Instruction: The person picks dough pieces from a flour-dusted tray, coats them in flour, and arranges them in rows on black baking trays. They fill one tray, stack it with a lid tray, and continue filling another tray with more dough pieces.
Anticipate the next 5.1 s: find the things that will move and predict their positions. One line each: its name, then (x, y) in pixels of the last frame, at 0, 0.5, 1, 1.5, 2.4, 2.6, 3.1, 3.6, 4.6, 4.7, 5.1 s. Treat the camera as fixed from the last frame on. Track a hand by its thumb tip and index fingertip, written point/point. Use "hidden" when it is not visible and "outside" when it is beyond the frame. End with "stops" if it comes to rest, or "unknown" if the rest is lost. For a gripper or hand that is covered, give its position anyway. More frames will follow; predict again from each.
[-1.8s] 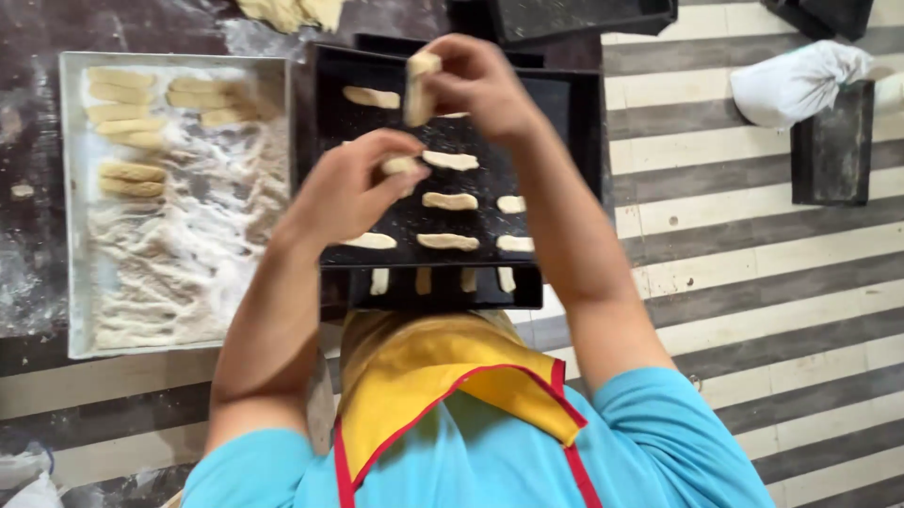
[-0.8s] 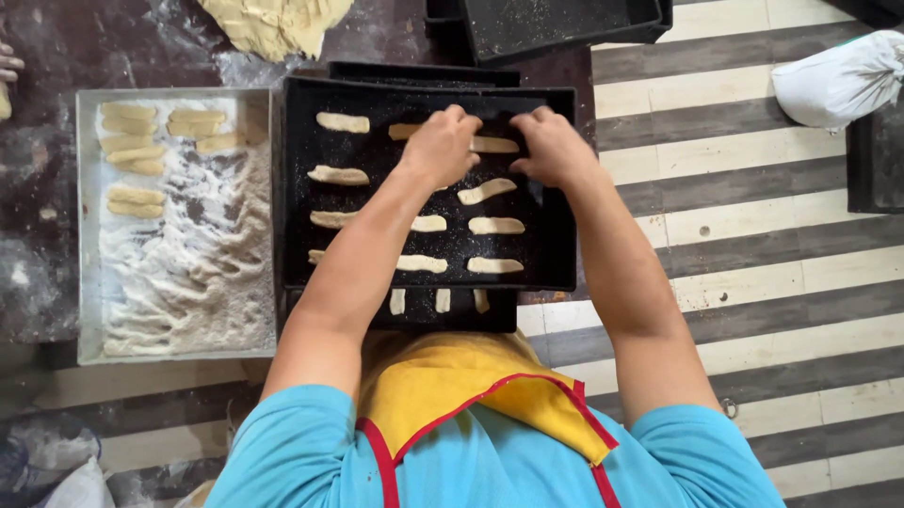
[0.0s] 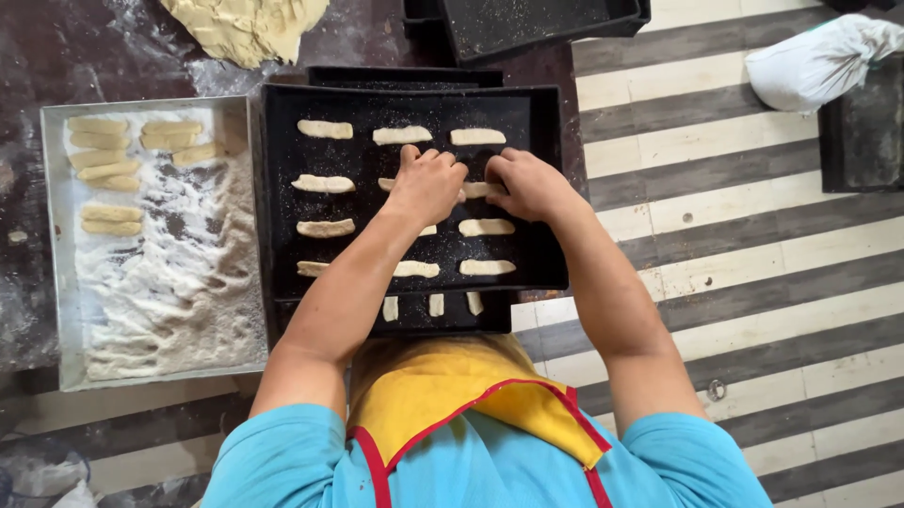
dough strip: (479, 189) (476, 183) (451, 202) stops
dough strip: (112, 213) (112, 213) (112, 213) (126, 210) (355, 204) (474, 139) hidden hidden (505, 168) stops
dough strip: (199, 152) (199, 152) (199, 152) (199, 152) (199, 152) (199, 152) (199, 152) (199, 152) (191, 170) (189, 176) (302, 188)
left hand: (460, 201)/(455, 180) (452, 192)/(452, 169) (201, 219)/(206, 205) (103, 218)/(90, 230) (347, 191)/(338, 166) (480, 139)/(476, 122) (523, 141)/(518, 109) (519, 158)/(500, 122) (183, 170)/(162, 173) (180, 166)/(161, 167) (292, 174)/(278, 145)
right hand: (493, 201)/(490, 175) (508, 191)/(494, 173) (566, 172)/(579, 185) (517, 248)/(554, 219) (574, 239)/(581, 249) (569, 238)/(578, 249) (569, 239)/(576, 249) (565, 240)/(574, 251) (589, 249)/(588, 252) (587, 250)/(582, 254) (573, 253)/(574, 260)

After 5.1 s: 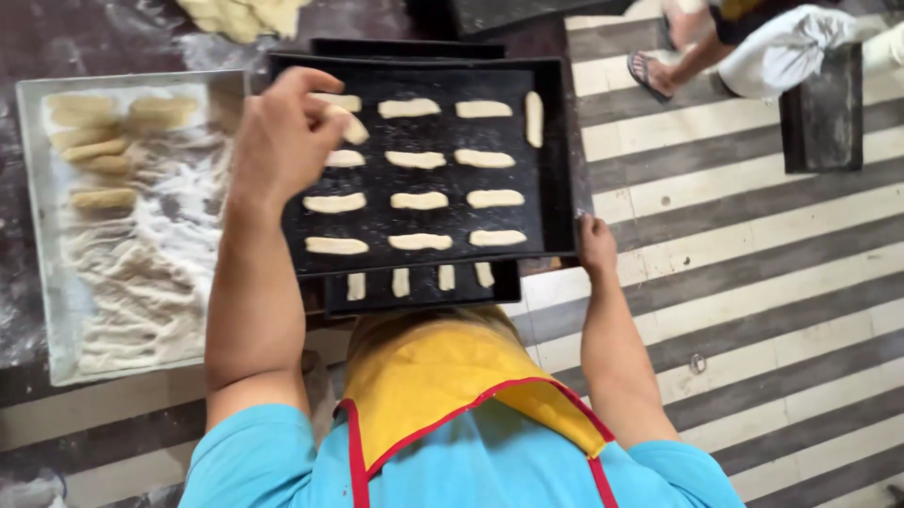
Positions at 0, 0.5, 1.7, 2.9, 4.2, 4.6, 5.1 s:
dough strip: (346, 124) (548, 204) (534, 193) (545, 197) stops
left hand: (337, 108)/(324, 77) (535, 206)/(529, 186) (530, 207)/(529, 171) (499, 202)/(514, 177) (528, 202)/(530, 188) (491, 206)/(500, 176) (400, 204)/(410, 177)

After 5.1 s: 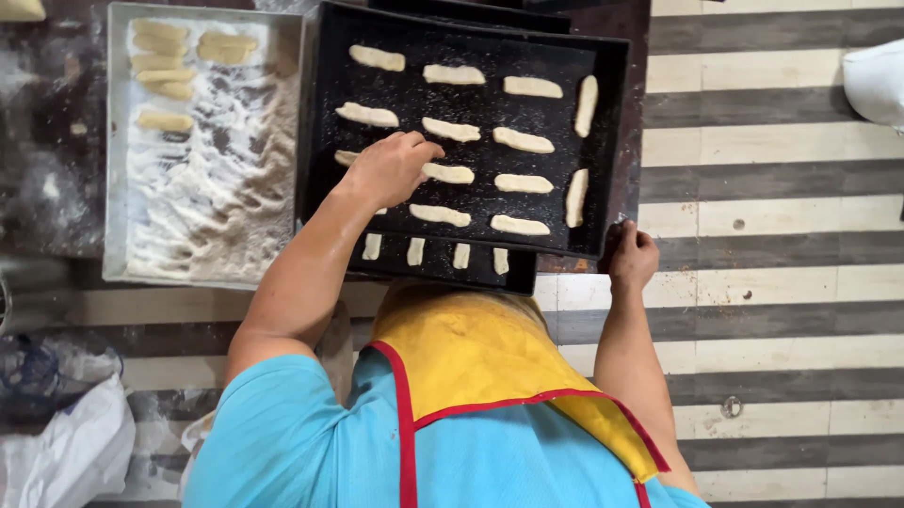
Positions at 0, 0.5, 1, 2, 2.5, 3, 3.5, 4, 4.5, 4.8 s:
black baking tray: hidden hidden hidden hidden hidden hidden outside outside (733, 218) (706, 347)
left hand: (424, 178)/(440, 152) (465, 186)/(469, 162) (450, 182)/(457, 163) (422, 172)/(437, 163) (495, 212)/(501, 180) (542, 204)/(552, 185) outside outside (666, 255)/(685, 227) (614, 367)/(610, 353)
right hand: (630, 219)/(623, 232) (634, 219)/(622, 230) (635, 221)/(628, 233) (634, 223)/(624, 234) (633, 223)/(628, 233) (633, 223)/(630, 241) (645, 229)/(638, 240) (646, 207)/(635, 226) (753, 311)/(755, 288) (719, 374)/(751, 395)

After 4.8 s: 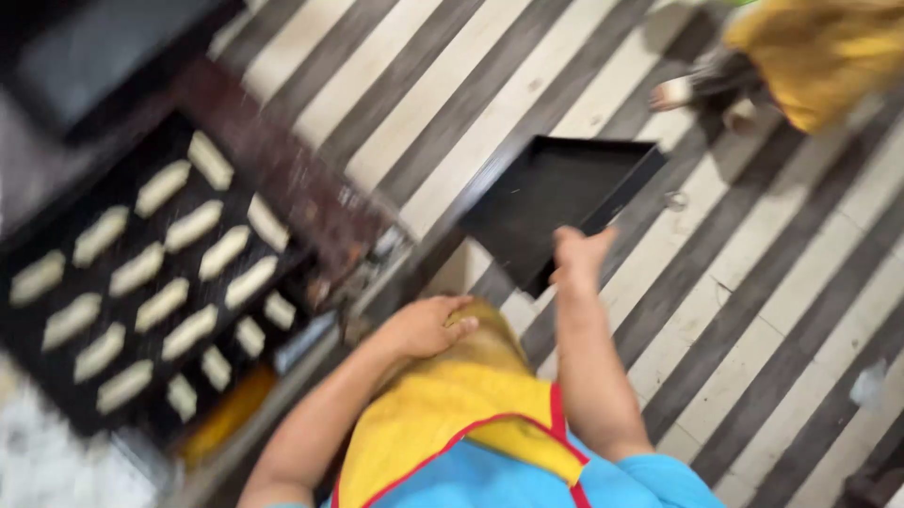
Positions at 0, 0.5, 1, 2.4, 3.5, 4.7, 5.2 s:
black baking tray: (558, 202) (482, 202) (492, 221) (143, 373) (187, 254) stops
left hand: (462, 308)/(462, 292) (366, 419)/(365, 424) (372, 422)/(375, 421) (215, 473)/(149, 434) (78, 454)/(85, 443) (12, 442)/outside (143, 483)/(134, 464)
right hand: (558, 231)/(601, 221) (486, 218)/(504, 192) (503, 231)/(521, 198) (360, 364)/(342, 360) (427, 175)/(435, 163) (376, 195)/(395, 177) (380, 199)/(416, 173)

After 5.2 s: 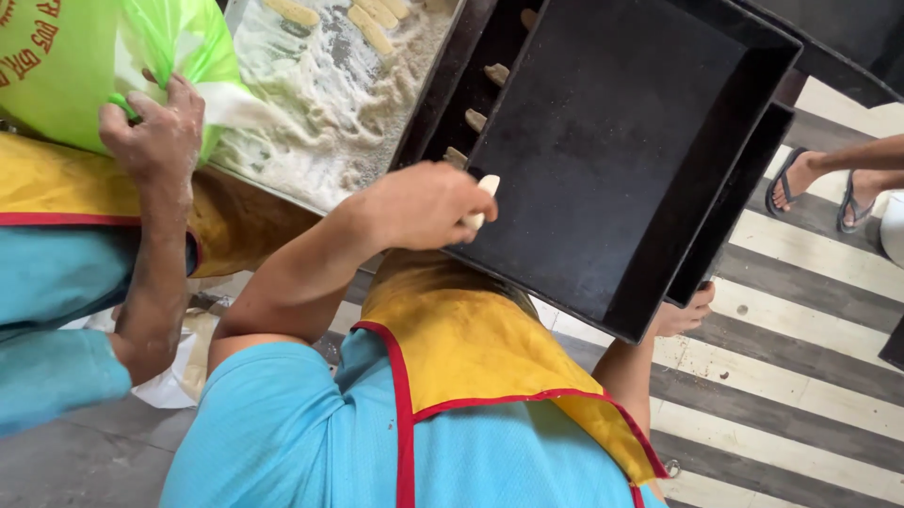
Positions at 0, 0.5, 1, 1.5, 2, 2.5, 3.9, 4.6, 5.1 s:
dough strip: (482, 202) (478, 187) (471, 207) (464, 228) stops
dough strip: hidden hidden hidden hidden (365, 32) (523, 213) (513, 250) stops
dough strip: hidden hidden hidden hidden hidden hidden (389, 12) outside (516, 165)
left hand: (477, 227)/(490, 212) (473, 220)/(458, 172) (503, 208)/(471, 178) (369, 21)/(347, 22) (367, 35)/(354, 21) (526, 198)/(542, 180) (383, 13)/outside outside (512, 141)/(527, 118)
right hand: (676, 265)/(709, 283) (677, 261)/(711, 281) (688, 267)/(712, 280) (694, 266)/(711, 276) (698, 269)/(710, 279) (683, 266)/(711, 280) (700, 274)/(716, 286) (702, 257)/(709, 270) (654, 280)/(690, 295)

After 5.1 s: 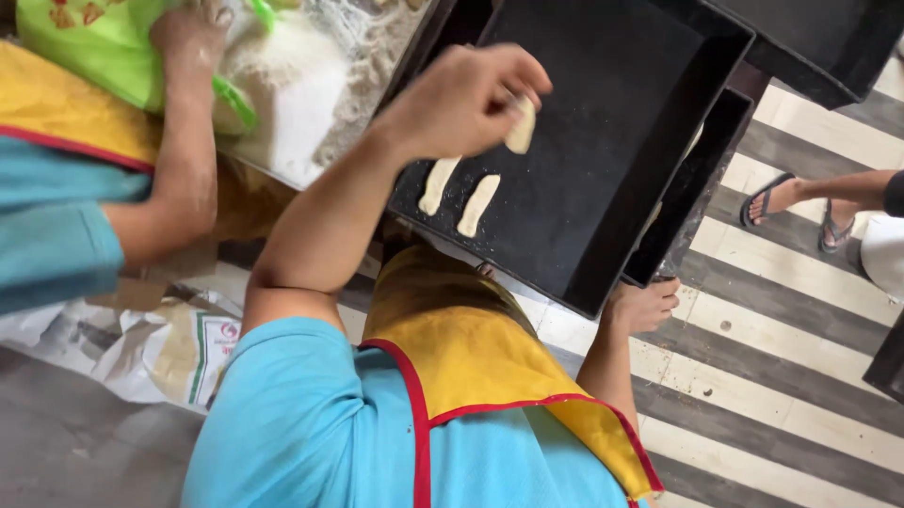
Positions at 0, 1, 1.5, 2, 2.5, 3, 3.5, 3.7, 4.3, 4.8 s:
dough strip: (520, 124) (547, 217) (557, 250) stops
dough strip: hidden hidden hidden outside outside (637, 213) (581, 276) (587, 277) (602, 278) (602, 278)
left hand: (518, 97)/(535, 75) (542, 255)/(554, 202) (496, 119)/(519, 108) outside outside (656, 224)/(676, 201) (620, 266)/(612, 224) (614, 277)/(613, 226) (439, 125)/(427, 105) (396, 156)/(364, 136)
right hand: (644, 266)/(678, 283) (652, 264)/(682, 285) (662, 270)/(687, 285) (671, 278)/(689, 285) (664, 279)/(686, 283) (675, 276)/(697, 278) (671, 275)/(695, 278) (670, 276)/(694, 279) (666, 286)/(689, 294) (661, 277)/(680, 294)

